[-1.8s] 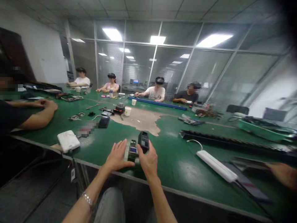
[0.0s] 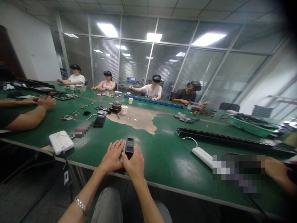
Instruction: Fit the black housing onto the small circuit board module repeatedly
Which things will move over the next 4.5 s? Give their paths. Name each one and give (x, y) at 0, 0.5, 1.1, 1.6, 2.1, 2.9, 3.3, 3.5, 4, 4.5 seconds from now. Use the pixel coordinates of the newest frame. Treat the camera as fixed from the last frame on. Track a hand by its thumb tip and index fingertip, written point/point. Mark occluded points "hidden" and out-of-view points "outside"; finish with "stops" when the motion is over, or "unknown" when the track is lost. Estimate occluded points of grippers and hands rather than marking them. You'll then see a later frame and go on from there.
black plastic housing: (130, 148) (129, 148) (143, 151) (143, 152) (139, 144) (129, 148) (128, 148) (130, 145) (142, 148) (140, 152)
left hand: (123, 160)/(125, 141) (123, 159)/(125, 143) (130, 164)/(125, 143) (130, 163)/(126, 144) (129, 163)/(124, 141) (120, 157)/(122, 142) (121, 156)/(123, 144) (123, 158)/(123, 144) (130, 165)/(124, 144) (129, 164)/(125, 145)
right hand: (126, 153)/(137, 144) (125, 152)/(132, 147) (140, 154)/(147, 148) (138, 157)/(149, 151) (136, 149)/(140, 144) (124, 155)/(136, 147) (125, 153)/(131, 150) (126, 149)/(133, 146) (138, 151)/(145, 149) (136, 158)/(147, 152)

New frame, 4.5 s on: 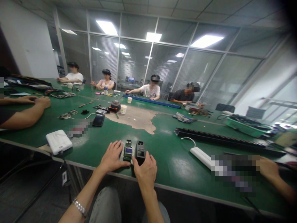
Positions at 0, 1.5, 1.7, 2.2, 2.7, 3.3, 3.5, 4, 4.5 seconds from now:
black plastic housing: (140, 152) (129, 149) (130, 144) (146, 149) (143, 153) (142, 145) (134, 144) (129, 149) (129, 149)
left hand: (129, 165)/(124, 145) (121, 158)/(123, 143) (124, 160)/(123, 143) (129, 164)/(124, 145) (129, 164)/(125, 145) (129, 164)/(124, 144) (128, 163)/(124, 142) (123, 159)/(123, 140) (122, 160)/(126, 144)
right hand: (136, 158)/(147, 152) (125, 155)/(133, 149) (126, 149)/(133, 144) (142, 153)/(150, 148) (139, 158)/(149, 153) (140, 152)/(145, 146) (132, 149)/(136, 144) (126, 153)/(134, 146) (125, 156)/(134, 146)

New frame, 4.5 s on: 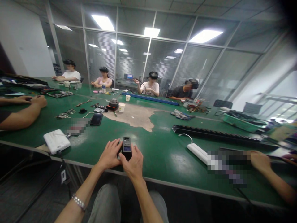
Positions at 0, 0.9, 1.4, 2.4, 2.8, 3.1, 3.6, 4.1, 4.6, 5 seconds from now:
black plastic housing: (127, 147) (135, 137) (142, 151) (130, 143) (126, 144) (127, 147) (129, 139) (143, 150) (142, 151) (132, 142)
left hand: (120, 158)/(123, 143) (126, 162)/(123, 142) unknown
right hand: (122, 154)/(131, 144) (132, 143)/(139, 136) (139, 156)/(147, 150) (127, 147)/(131, 141) (123, 150)/(128, 143) (122, 154)/(132, 145) (126, 145)/(130, 138) (140, 155)/(148, 148) (138, 158)/(148, 150) (131, 148)/(135, 141)

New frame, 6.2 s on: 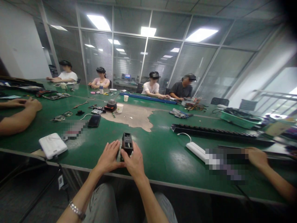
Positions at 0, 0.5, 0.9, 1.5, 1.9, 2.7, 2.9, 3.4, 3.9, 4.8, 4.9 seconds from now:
black plastic housing: (127, 143) (142, 148) (140, 151) (136, 144) (127, 144) (126, 149) (131, 149) (142, 151) (141, 152) (127, 145) (127, 148)
right hand: (124, 149)/(129, 141) (139, 154)/(146, 146) (137, 158)/(145, 149) (133, 151)/(136, 144) (123, 150)/(128, 143) (122, 156)/(130, 145) unknown

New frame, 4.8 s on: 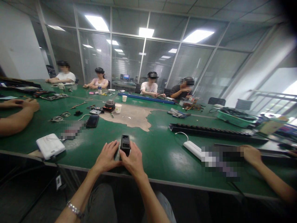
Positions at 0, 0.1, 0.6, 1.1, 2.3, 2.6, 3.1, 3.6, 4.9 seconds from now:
black plastic housing: (125, 144) (125, 148) (124, 148) (139, 146) (128, 144) (125, 147) (125, 149) (139, 145) (125, 145)
right hand: (122, 151)/(129, 142) (121, 154)/(130, 144) (120, 155)/(129, 146) (137, 150)/(144, 144) (124, 148)/(130, 142) (121, 152)/(129, 144) (121, 155)/(130, 146) (137, 151)/(143, 144) (123, 151)/(129, 143)

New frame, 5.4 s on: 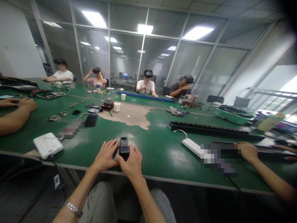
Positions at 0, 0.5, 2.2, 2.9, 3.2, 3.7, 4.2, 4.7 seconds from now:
black plastic housing: (124, 147) (136, 141) (124, 148) (133, 147) (136, 146) (136, 149) (136, 144) (125, 143)
right hand: (120, 156)/(130, 145) (133, 147)/(141, 140) (122, 157)/(129, 145) unknown

